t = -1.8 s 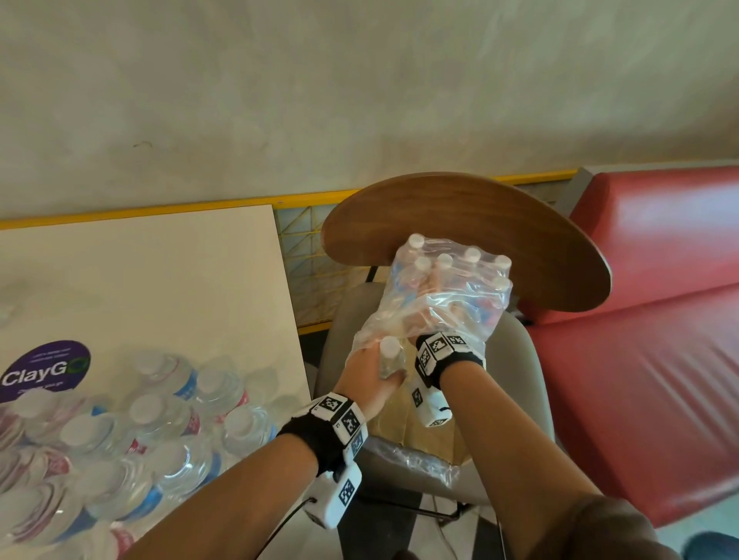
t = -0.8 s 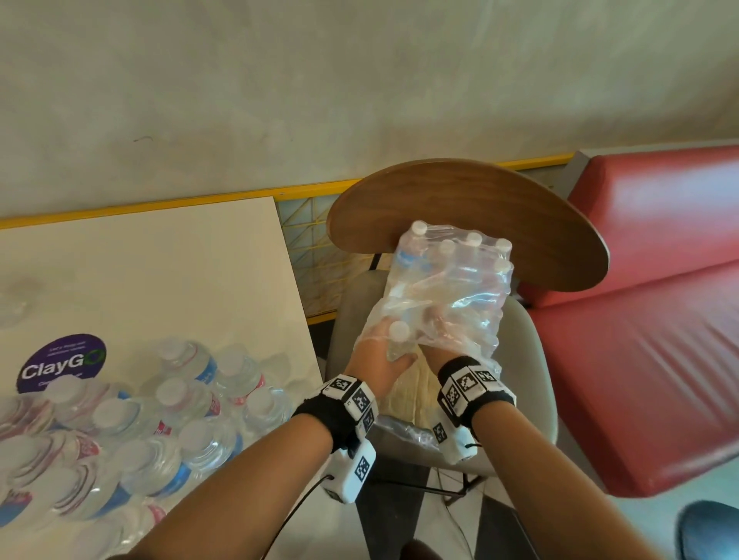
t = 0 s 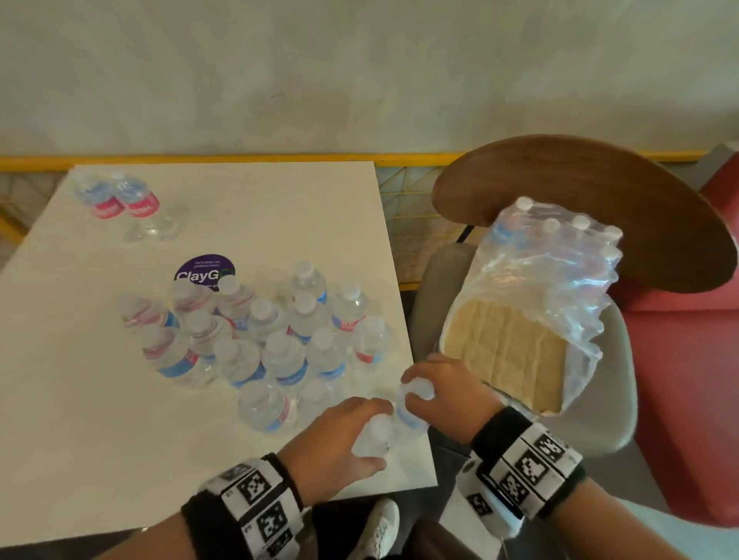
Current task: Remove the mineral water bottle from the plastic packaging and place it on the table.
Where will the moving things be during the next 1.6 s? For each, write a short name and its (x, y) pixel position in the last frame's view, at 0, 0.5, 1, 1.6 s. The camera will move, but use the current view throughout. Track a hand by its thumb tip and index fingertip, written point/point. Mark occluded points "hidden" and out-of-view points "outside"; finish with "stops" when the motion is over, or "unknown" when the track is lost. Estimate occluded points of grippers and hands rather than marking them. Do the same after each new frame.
small clear water bottle: (374, 436) (375, 417) (361, 389) (342, 362)
small clear water bottle: (415, 404) (408, 401) (390, 365) (368, 327)
left hand: (392, 459)/(399, 403) (387, 457)/(389, 394) (363, 397)/(369, 343) (347, 367)/(350, 317)
right hand: (403, 392)/(397, 379) (388, 430)/(402, 357) (372, 389)/(380, 330) (351, 351)/(358, 300)

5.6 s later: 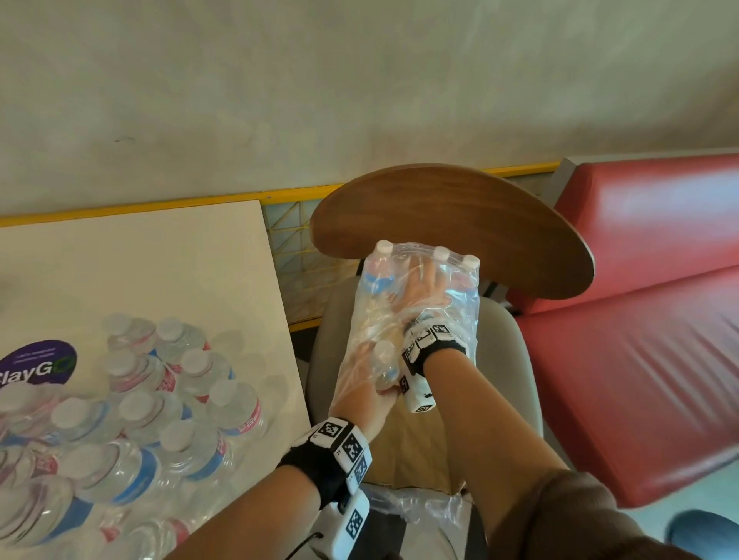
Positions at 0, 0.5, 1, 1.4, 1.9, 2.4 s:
small clear water bottle: (385, 365) (382, 400) (379, 441) (284, 495) hidden hidden
small clear water bottle: (420, 285) (420, 344) (421, 402) (328, 509) hidden hidden
clear plastic packaging with cardboard base: (413, 352) (414, 358) (414, 363) (408, 386) stops

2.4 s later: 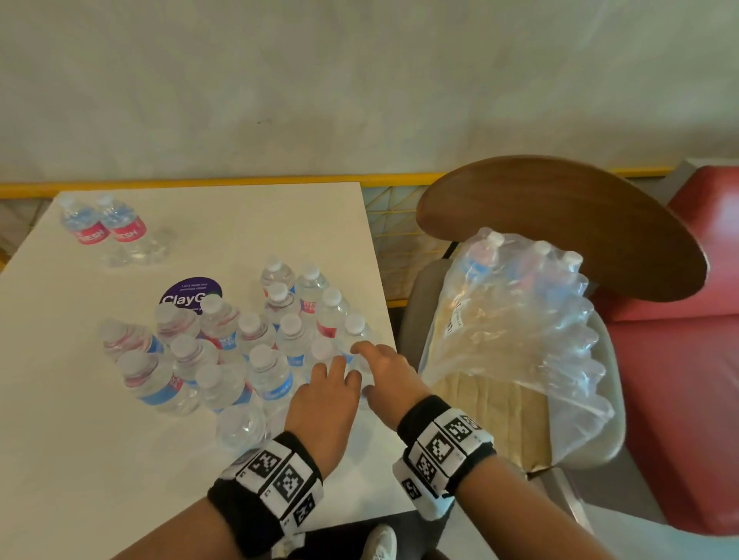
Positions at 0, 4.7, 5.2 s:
small clear water bottle: (483, 259) (480, 332) (466, 379)
small clear water bottle: (531, 267) hidden (483, 378)
clear plastic packaging with cardboard base: (516, 346) (512, 331) (510, 338)
left hand: (339, 406)/(349, 369) (502, 345)/(481, 310) (471, 403)/(472, 376)

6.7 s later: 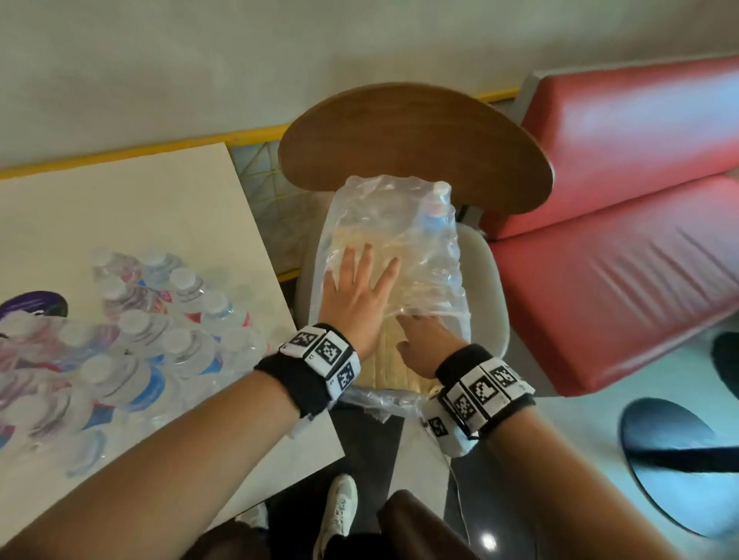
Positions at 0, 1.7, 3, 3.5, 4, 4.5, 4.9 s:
small clear water bottle: (435, 209) hidden hidden hidden (374, 309) (383, 304) (324, 317)
clear plastic packaging with cardboard base: (390, 283) (402, 247) (384, 247) (385, 249) (393, 264) (394, 247) (364, 251)
left hand: (362, 314)/(396, 253) (370, 239)/(388, 226) (323, 255)/(338, 241) (333, 253)/(345, 241) (352, 276)/(345, 265) (380, 244)/(331, 213) (338, 269)/(303, 228)

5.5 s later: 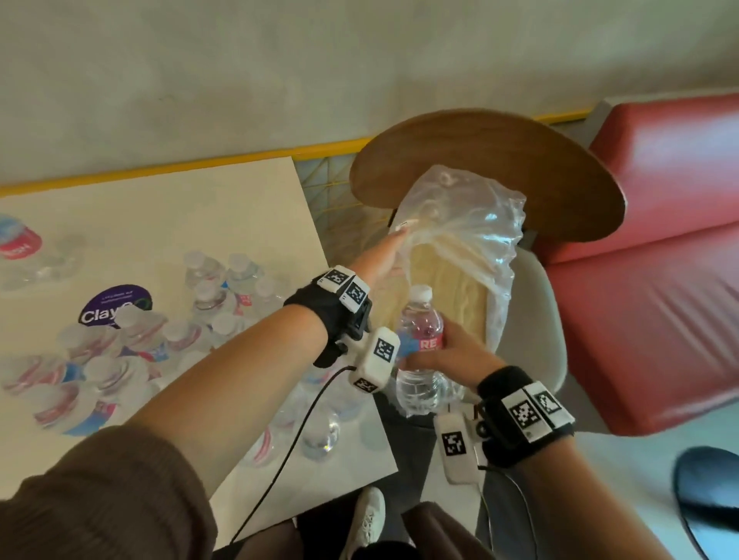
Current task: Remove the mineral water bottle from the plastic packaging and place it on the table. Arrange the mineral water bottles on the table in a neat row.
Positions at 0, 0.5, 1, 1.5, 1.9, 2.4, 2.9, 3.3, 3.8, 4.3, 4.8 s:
small clear water bottle: (419, 348) (407, 297) (303, 253) outside outside outside (9, 413) (9, 413) (9, 413) (9, 413) outside
small clear water bottle: hidden hidden hidden (69, 355) (69, 355) (69, 355) (69, 355) (74, 355) (81, 341) (55, 325) (15, 328)
clear plastic packaging with cardboard base: (458, 268) (441, 260) stops
left hand: (411, 224)/(407, 234) (431, 284)/(425, 267) (322, 232)/(317, 206) outside outside (20, 412)/outside (17, 373)/outside (74, 347)/(95, 302) (75, 332)/(57, 331) (46, 312)/(53, 291) outside
right hand: (401, 368)/(404, 322) (389, 312)/(401, 268) (398, 292)/(408, 275) (226, 309)/(233, 275) (87, 305)/(79, 279) (67, 340)/(45, 319) (196, 312)/(190, 272) (228, 301)/(230, 268) (184, 290)/(183, 292) (145, 280)/(140, 271) (23, 298)/(18, 279)

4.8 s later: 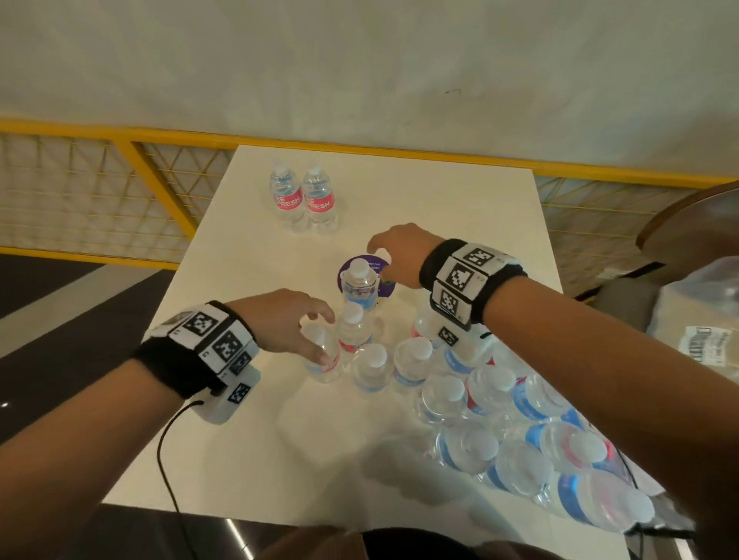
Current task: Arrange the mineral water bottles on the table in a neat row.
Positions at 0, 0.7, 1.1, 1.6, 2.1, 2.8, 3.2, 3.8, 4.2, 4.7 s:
small clear water bottle: (321, 350) (300, 278) (290, 246) (277, 233) (277, 224) (278, 219) stops
small clear water bottle: (361, 286) (356, 274) (333, 243) (319, 232) (312, 222) (307, 216) (308, 217) (300, 220) (301, 218) (298, 211)
left hand: (329, 361)/(334, 324) (299, 261)/(298, 249) (277, 226)/(296, 220) (276, 215)/(273, 204) (273, 204)/(272, 194) (277, 199)/(275, 185) (276, 204)/(276, 186) (273, 197)/(272, 178) (272, 198)/(275, 179) (278, 199)/(281, 179)
right hand: (381, 266)/(370, 245) (360, 250)/(358, 242) (338, 223)/(332, 211) (316, 216)/(320, 203) (313, 204)/(314, 191) (303, 207)/(306, 190) (308, 201)/(314, 188) (295, 199)/(315, 194) (308, 195)/(298, 192) (310, 194)/(308, 204)

